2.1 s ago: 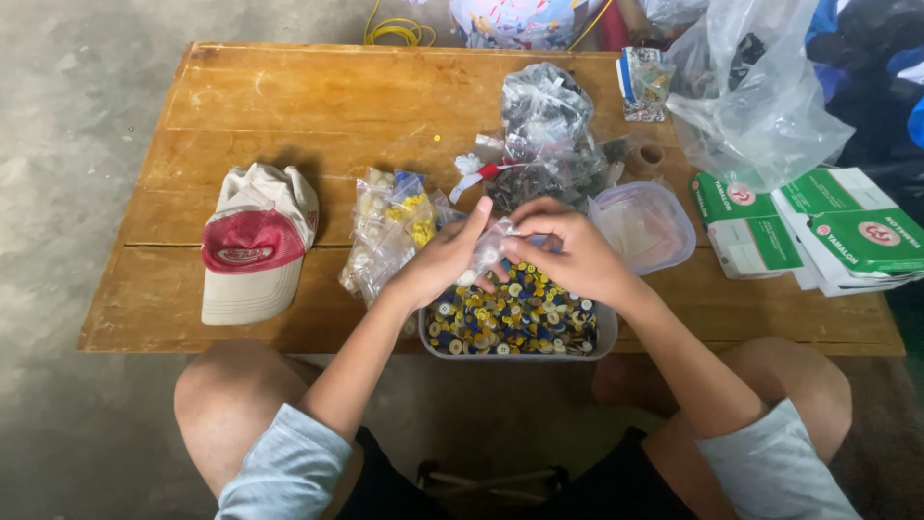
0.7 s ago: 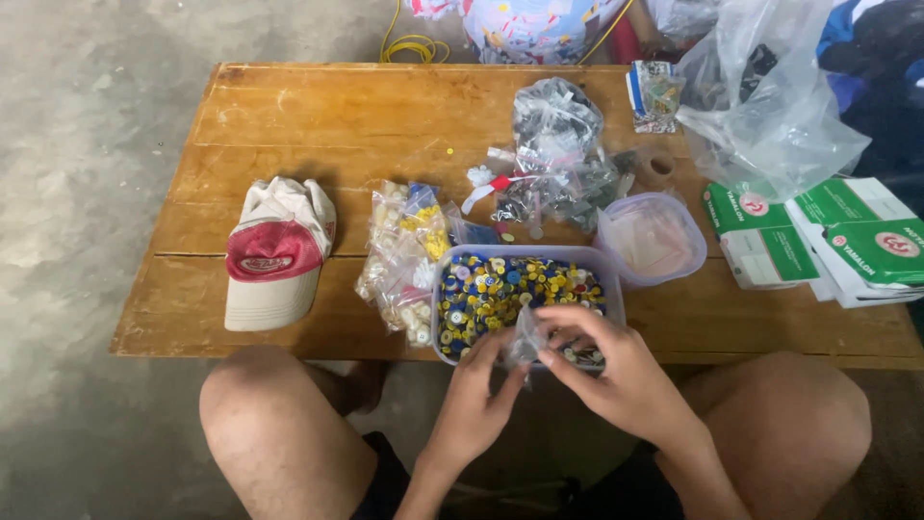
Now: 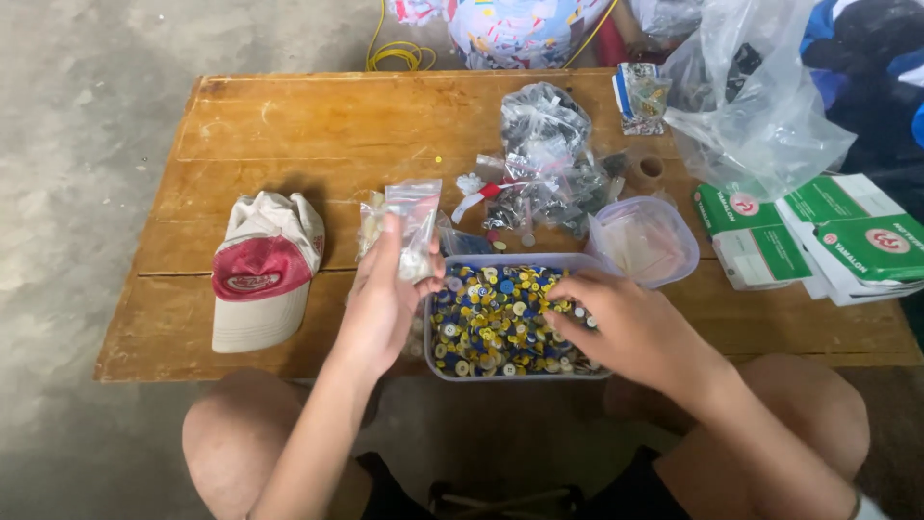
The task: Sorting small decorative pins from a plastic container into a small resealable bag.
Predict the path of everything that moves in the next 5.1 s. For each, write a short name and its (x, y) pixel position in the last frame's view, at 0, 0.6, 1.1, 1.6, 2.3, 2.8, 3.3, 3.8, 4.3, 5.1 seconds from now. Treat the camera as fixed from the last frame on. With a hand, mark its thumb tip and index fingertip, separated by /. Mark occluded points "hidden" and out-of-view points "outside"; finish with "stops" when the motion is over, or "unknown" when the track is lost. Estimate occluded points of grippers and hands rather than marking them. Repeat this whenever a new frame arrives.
small clear resealable bag: (413, 231) (424, 251) (414, 271) (412, 288) (410, 293) (419, 286) (447, 289) (459, 282) (406, 288) (426, 299)
small white round pin: hidden hidden hidden hidden (451, 319) (467, 295) (486, 267) hidden hidden hidden
left hand: (383, 220)/(440, 225) (443, 248)/(450, 248) (438, 259)/(437, 261) (397, 256)/(439, 249) (387, 252)/(440, 280) (397, 254)/(444, 263) (483, 298)/(465, 276) (484, 274)/(474, 262) (371, 258)/(435, 270) (401, 266)/(449, 270)
right hand: (553, 315)/(551, 302) (498, 297)/(488, 276) (494, 307)/(491, 289) (475, 300)/(481, 299) (454, 321)/(444, 310) (452, 338)/(456, 331) (492, 265)/(487, 254) (509, 244)/(494, 245) (519, 316)/(539, 299) (533, 316)/(536, 294)

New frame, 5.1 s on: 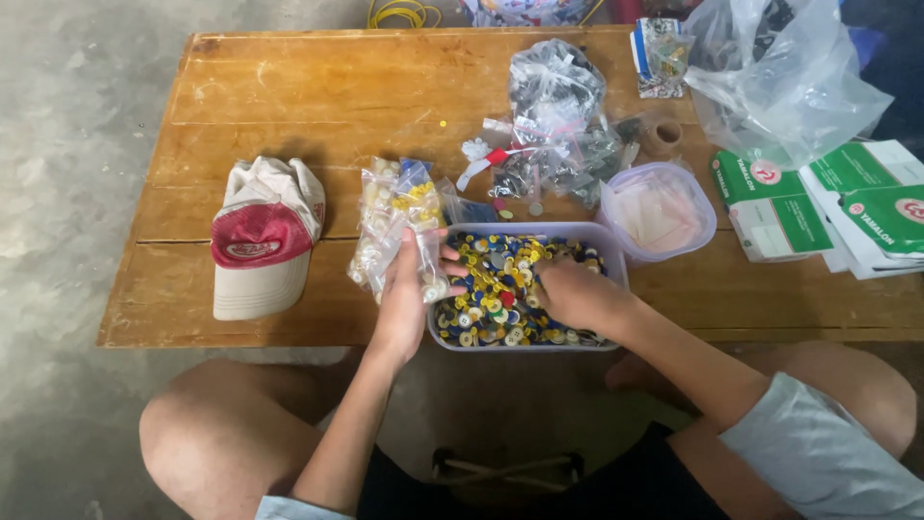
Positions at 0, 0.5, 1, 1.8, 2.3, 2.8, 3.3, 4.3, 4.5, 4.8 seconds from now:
small clear resealable bag: (429, 267) (446, 266) (419, 261) (424, 256) (432, 259) (443, 256) (436, 254) (451, 254) stops
small white round pin: hidden hidden hidden hidden hidden hidden hidden (493, 235) (489, 231) (482, 218)
left hand: (403, 232)/(453, 237) (426, 237)/(471, 259) (397, 232)/(444, 248) (405, 233)/(446, 249) (414, 233)/(448, 247) (439, 243)/(458, 239) (421, 238)/(445, 238) (451, 238)/(468, 235) (452, 240)/(461, 232) (462, 241)/(474, 227)
right hand: (539, 288)/(542, 265) (482, 310)/(509, 275) (504, 288)/(503, 270) (486, 261)/(484, 255) (484, 269)/(473, 254) (488, 256)/(478, 248) (469, 325)/(456, 323) (502, 237)/(493, 229) (500, 230)/(488, 230) (492, 218)/(480, 213)

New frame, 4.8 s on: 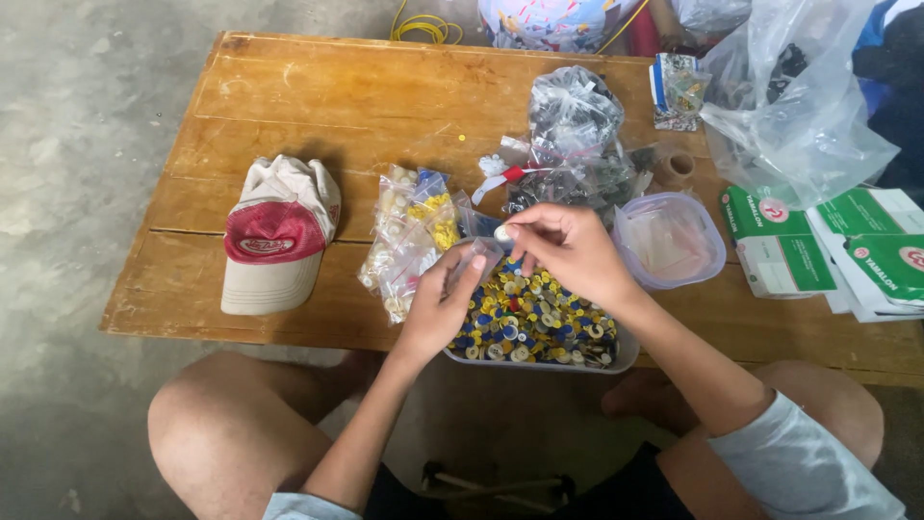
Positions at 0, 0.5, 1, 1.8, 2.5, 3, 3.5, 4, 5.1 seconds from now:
small clear resealable bag: (474, 266) (490, 265) (490, 274) (492, 256) (499, 272) (456, 248) (480, 282) stops
left hand: (482, 253)/(493, 240) (489, 247)/(507, 241) (486, 250)/(512, 257) (508, 281)/(503, 259) (517, 293)/(510, 286) (463, 254)/(478, 251) (502, 277)/(500, 245) (499, 274)/(492, 256) (499, 279)/(491, 265)
right hand: (513, 234)/(501, 227) (530, 235)/(504, 217) (511, 251)/(504, 253) (517, 267)/(499, 258) (501, 276)/(481, 267) (511, 309)/(514, 271) (506, 304)/(502, 283) (507, 280)/(507, 276) (528, 282)/(521, 276)

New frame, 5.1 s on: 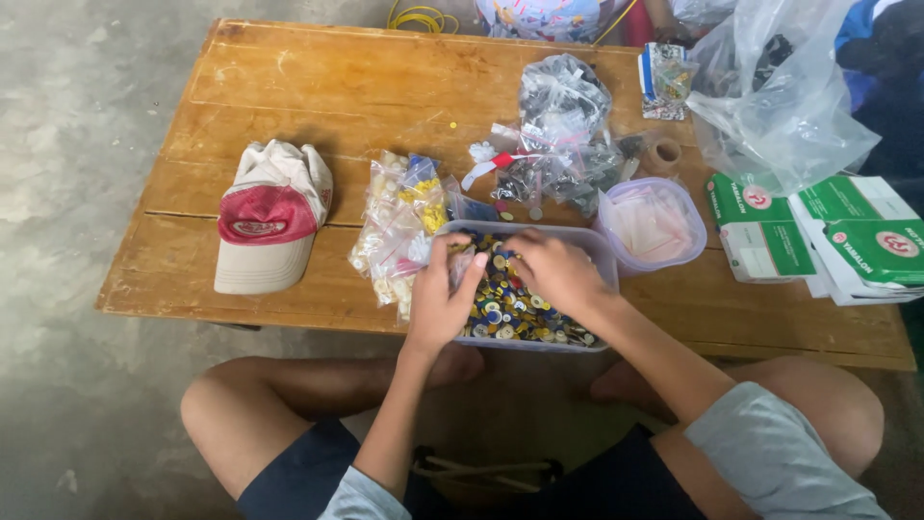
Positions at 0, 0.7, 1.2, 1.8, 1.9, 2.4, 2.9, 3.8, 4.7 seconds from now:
small clear resealable bag: (461, 264) (467, 269) (473, 272) (474, 276) (475, 277) (472, 282) (472, 273) (467, 260) (469, 253)
left hand: (481, 255)/(474, 243) (499, 270)/(479, 263) (508, 280)/(484, 269) (507, 283)/(482, 270) (505, 284)/(480, 269) (506, 284)/(483, 282) (507, 282)/(484, 254) (483, 259)/(475, 243) (466, 246)/(481, 237)
right hand: (512, 262)/(506, 257) (501, 259)/(499, 255) (505, 249)/(496, 243) (502, 258)/(501, 253) (500, 260)/(498, 256) (488, 279)/(492, 280) (487, 258)/(484, 256) (511, 262)/(503, 257) (522, 283)/(521, 266)

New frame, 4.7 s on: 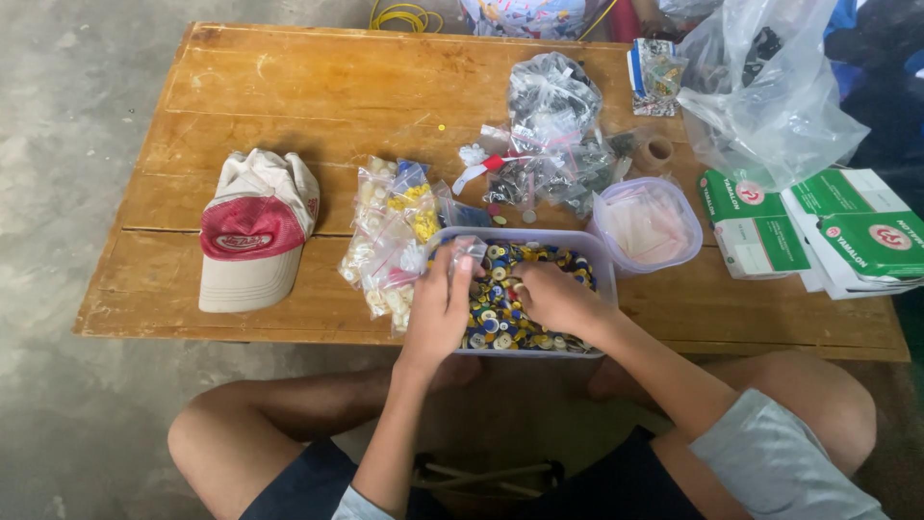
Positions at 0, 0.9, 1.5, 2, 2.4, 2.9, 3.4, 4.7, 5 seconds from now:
small white round pin: hidden hidden hidden hidden hidden hidden hidden (504, 270) (507, 244)
left hand: (461, 257)/(476, 245) (472, 267)/(475, 257) (470, 266)/(472, 250) (473, 264)/(473, 249) (476, 263)/(475, 251) (479, 266)/(475, 251) (474, 263)/(471, 250) (494, 275)/(472, 255) (492, 276)/(485, 270)
right hand: (519, 289)/(517, 271) (509, 288)/(506, 289) (507, 282)/(501, 282) (508, 282)/(502, 274) (519, 260)/(505, 264) (526, 270)/(518, 267) (497, 279)/(487, 271) (514, 280)/(515, 270) (520, 244)/(515, 240)

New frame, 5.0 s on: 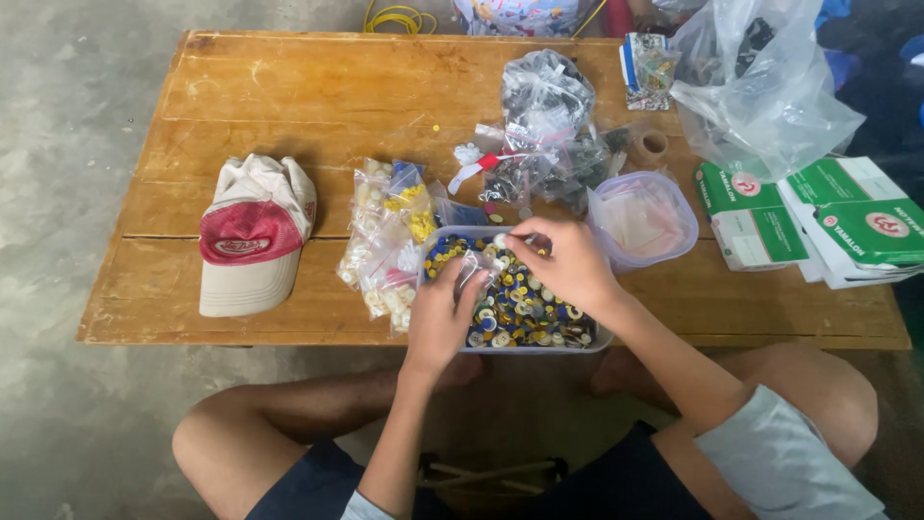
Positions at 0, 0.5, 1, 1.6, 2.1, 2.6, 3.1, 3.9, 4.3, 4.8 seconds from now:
small clear resealable bag: (475, 269) (471, 270) (465, 269) (463, 268) (436, 267) (427, 265) (434, 264) (441, 260) (446, 260) (450, 261)
left hand: (487, 273)/(480, 268) (468, 266)/(469, 262) (483, 265)/(472, 265) (460, 265)/(467, 242) (411, 259)/(428, 227) (395, 262)/(416, 231) (420, 260)/(419, 229) (425, 257)/(433, 226) (441, 257)/(446, 225) (446, 256)/(452, 226)
right hand: (514, 241)/(509, 237) (526, 259)/(525, 256) (502, 274)/(493, 256) (497, 293)/(492, 286) (481, 316)/(458, 291) (497, 312)/(485, 305) (503, 322)/(499, 315) (497, 275)/(490, 268) (484, 306)/(475, 286) (491, 286)/(480, 286)

